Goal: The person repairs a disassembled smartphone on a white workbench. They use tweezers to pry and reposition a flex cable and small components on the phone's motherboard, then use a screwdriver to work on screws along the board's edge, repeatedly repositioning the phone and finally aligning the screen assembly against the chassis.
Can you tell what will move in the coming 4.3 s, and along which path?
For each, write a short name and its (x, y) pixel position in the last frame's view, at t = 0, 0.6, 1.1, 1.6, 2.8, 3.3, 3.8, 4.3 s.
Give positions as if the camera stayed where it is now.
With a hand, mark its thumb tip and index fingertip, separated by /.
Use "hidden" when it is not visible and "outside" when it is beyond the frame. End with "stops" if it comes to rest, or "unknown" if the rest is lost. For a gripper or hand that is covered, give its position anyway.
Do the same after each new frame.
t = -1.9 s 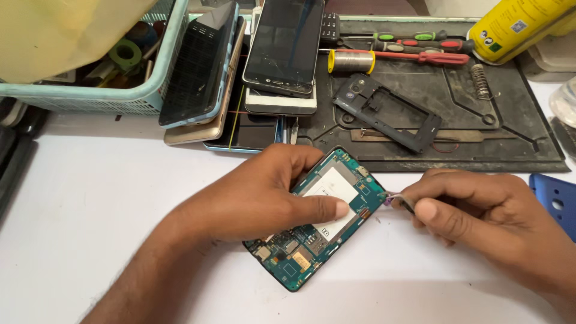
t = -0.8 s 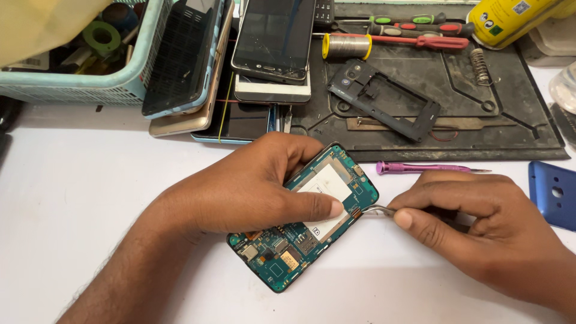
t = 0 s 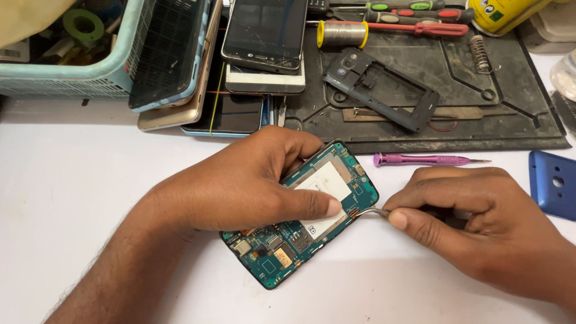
opened smartphone with exposed green motherboard: (300, 214) (303, 217) (302, 216) (302, 216) (303, 218) (308, 208) (348, 161) (355, 159)
curved metal tweezers: (405, 216) (411, 222) (412, 220) (406, 218) (411, 224) (425, 181) (453, 170) (434, 194)
left hand: (340, 211)/(336, 191) (341, 216)/(334, 200) (338, 215)/(331, 202) (340, 216)/(333, 200) (333, 218)/(339, 185) (329, 198)/(338, 158) (346, 136)/(348, 109) (353, 136)/(350, 122)
right hand: (399, 223)/(389, 218) (407, 228)/(395, 227) (400, 225)/(391, 221) (404, 227)/(392, 223) (403, 236)/(390, 220) (433, 187)/(418, 176) (460, 176)/(439, 157) (414, 214)/(404, 207)

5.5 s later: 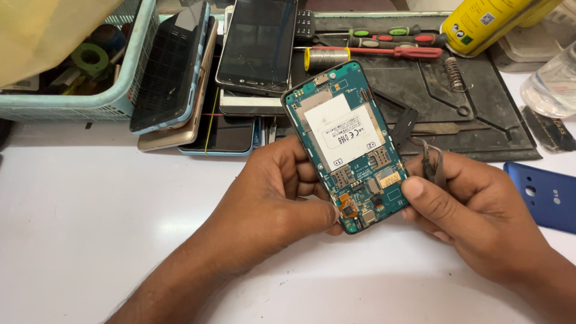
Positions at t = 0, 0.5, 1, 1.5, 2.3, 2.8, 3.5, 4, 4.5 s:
opened smartphone with exposed green motherboard: (349, 147) (350, 139) (370, 114) (367, 119) (366, 120) (366, 118) (359, 122) (361, 120) (383, 101)
curved metal tweezers: (436, 173) (438, 170) (448, 171) (441, 181) (438, 181) (440, 178) (437, 179) (443, 173) (457, 161)
left hand: (341, 214)/(352, 166) (332, 194)/(342, 145) (357, 204)/(345, 164) (346, 207)/(333, 174) (347, 204)/(334, 169) (349, 206)/(335, 171) (334, 181)/(331, 177) (339, 190)/(336, 187) (355, 220)/(348, 214)
right hand: (414, 187)/(405, 191) (414, 182)/(402, 178) (413, 180)/(402, 176) (406, 191)/(406, 183) (405, 191)/(406, 183) (406, 189)/(406, 182) (403, 188)/(401, 181) (403, 177)/(400, 168) (421, 164)/(410, 160)

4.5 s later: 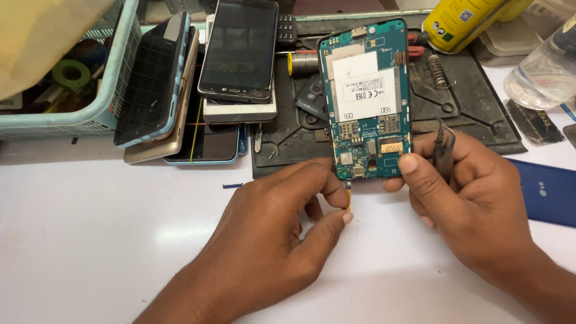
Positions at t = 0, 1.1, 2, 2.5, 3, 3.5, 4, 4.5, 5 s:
opened smartphone with exposed green motherboard: (367, 102) (342, 130) (345, 144) (344, 148) (344, 149) (345, 155) (342, 155) (338, 158) (338, 159)
curved metal tweezers: (445, 157) (426, 173) (423, 180) (425, 179) (433, 173) (430, 171) (426, 176) (422, 184) (424, 184)
left hand: (344, 222)/(337, 216) (335, 217)/(311, 175) (294, 175)/(297, 146) (294, 176)/(306, 158) (302, 186)/(309, 158) (312, 194)/(319, 145) (309, 186)/(316, 144) (306, 189)/(312, 142) (305, 187)/(311, 140)
right hand: (409, 162)/(399, 158) (410, 183)/(394, 180) (402, 198)/(398, 181) (406, 197)/(393, 181) (416, 191)/(399, 181) (417, 185)/(398, 184) (419, 194)/(393, 181) (430, 191)/(398, 183) (419, 211)/(395, 189)

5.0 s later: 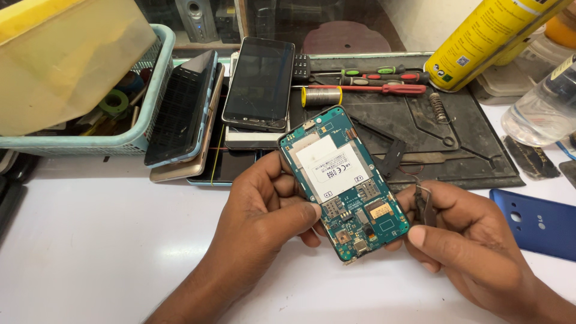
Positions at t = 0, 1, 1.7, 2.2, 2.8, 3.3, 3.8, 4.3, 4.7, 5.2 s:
opened smartphone with exposed green motherboard: (345, 183) (348, 244) (333, 226) (322, 226) (320, 219) (320, 214) (321, 212) (320, 218) stops
curved metal tweezers: (427, 211) (426, 193) (421, 201) (420, 194) (419, 187) (437, 171) (455, 179) (437, 218) (426, 229) (420, 235)
left hand: (314, 209)/(321, 165) (315, 197)/(311, 173) (346, 259)/(335, 186) (334, 255)/(323, 199) (338, 249)/(322, 187) (339, 245)/(319, 181) (342, 244)/(319, 182) (336, 253)/(315, 199) (340, 253)/(316, 202) (336, 255)/(317, 210)
right hand: (422, 236)/(399, 214) (416, 209)/(400, 211) (427, 195)/(405, 183) (424, 188)/(421, 175) (422, 186)/(414, 171) (433, 214)/(413, 137) (450, 182)/(422, 155) (398, 208)/(401, 183) (396, 222)/(389, 191) (392, 226)/(387, 199)

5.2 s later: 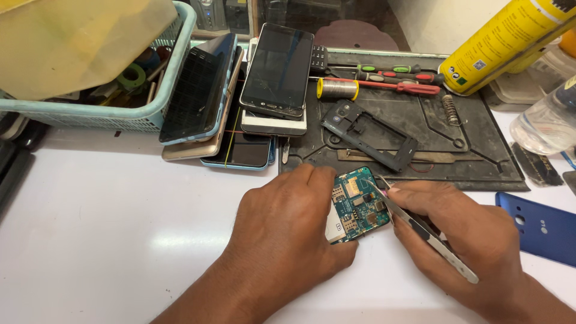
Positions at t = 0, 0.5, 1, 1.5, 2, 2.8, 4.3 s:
opened smartphone with exposed green motherboard: (329, 212) (330, 215) (329, 215) (330, 214) (325, 208) (317, 199) (316, 206)
curved metal tweezers: (426, 232) (431, 229) (446, 212) (451, 186) (449, 217) (454, 237) (428, 239)
left hand: (341, 247)/(324, 202) (342, 243)/(326, 199) (342, 243)/(327, 201) (342, 245)/(327, 198) (340, 242)/(319, 196) (338, 225)/(308, 170) (337, 229)/(304, 190)
right hand: (398, 222)/(396, 194) (400, 223)/(404, 196) (414, 209)/(406, 195) (423, 183)/(418, 180) (410, 211)/(407, 188) (412, 227)/(410, 209) (386, 224)/(389, 213)

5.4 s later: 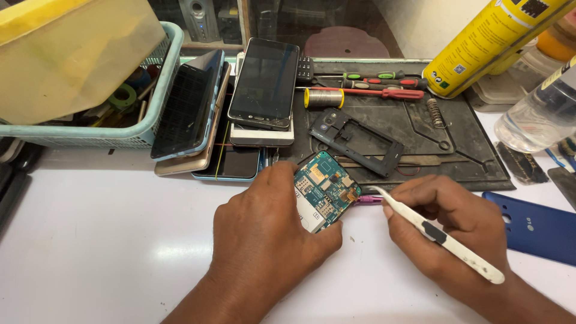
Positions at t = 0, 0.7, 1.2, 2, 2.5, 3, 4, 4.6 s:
opened smartphone with exposed green motherboard: (306, 206) (306, 207) (309, 202) (316, 207) (314, 197) (333, 212) (331, 210) (330, 201)
curved metal tweezers: (436, 235) (420, 239) (444, 205) (457, 203) (465, 207) (467, 212) (442, 265) (439, 260)
left hand: (334, 228)/(294, 189) (333, 231)/(292, 191) (336, 226)/(295, 172) (346, 237)/(300, 176) (305, 175)/(354, 193) (349, 218)/(338, 189) (354, 226)/(334, 183) (345, 214)/(327, 174)
right hand: (391, 216)/(398, 205) (381, 224)/(390, 214) (409, 195)/(405, 199) (429, 194)/(423, 194) (432, 196)/(424, 194) (429, 200)/(423, 196) (396, 240)/(412, 221) (392, 234)/(411, 217)

